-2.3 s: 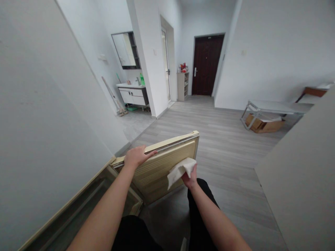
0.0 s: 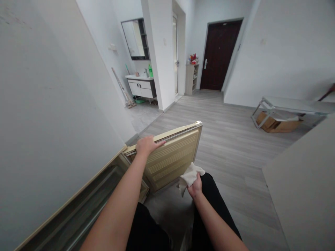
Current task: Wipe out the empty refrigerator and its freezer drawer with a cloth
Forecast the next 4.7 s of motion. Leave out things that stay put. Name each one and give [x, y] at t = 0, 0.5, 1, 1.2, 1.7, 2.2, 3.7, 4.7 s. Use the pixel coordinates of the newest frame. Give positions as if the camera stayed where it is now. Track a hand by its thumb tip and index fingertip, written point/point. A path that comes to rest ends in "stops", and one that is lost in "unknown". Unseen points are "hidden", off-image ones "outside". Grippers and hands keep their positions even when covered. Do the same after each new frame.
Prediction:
white cleaning cloth: [190, 176] [196, 162] [193, 172] [192, 175] [190, 178] [188, 179] [195, 173] [184, 157]
cream freezer door: [169, 158] [171, 162] [171, 163] [172, 163] [173, 167] [173, 166] [167, 157] [168, 154]
left hand: [165, 140]/[152, 142] [166, 146]/[154, 145] [166, 148]/[154, 146] [166, 149]/[155, 146] [165, 151]/[155, 148] [165, 152]/[155, 149] [165, 142]/[153, 142] [165, 141]/[153, 142]
right hand: [197, 173]/[191, 169] [199, 157]/[193, 155] unknown

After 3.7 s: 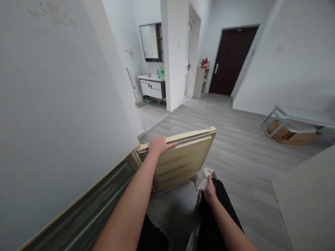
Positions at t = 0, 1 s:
white cleaning cloth: [204, 178] [193, 160]
right hand: [208, 173]/[202, 173] [193, 162]/[195, 153]

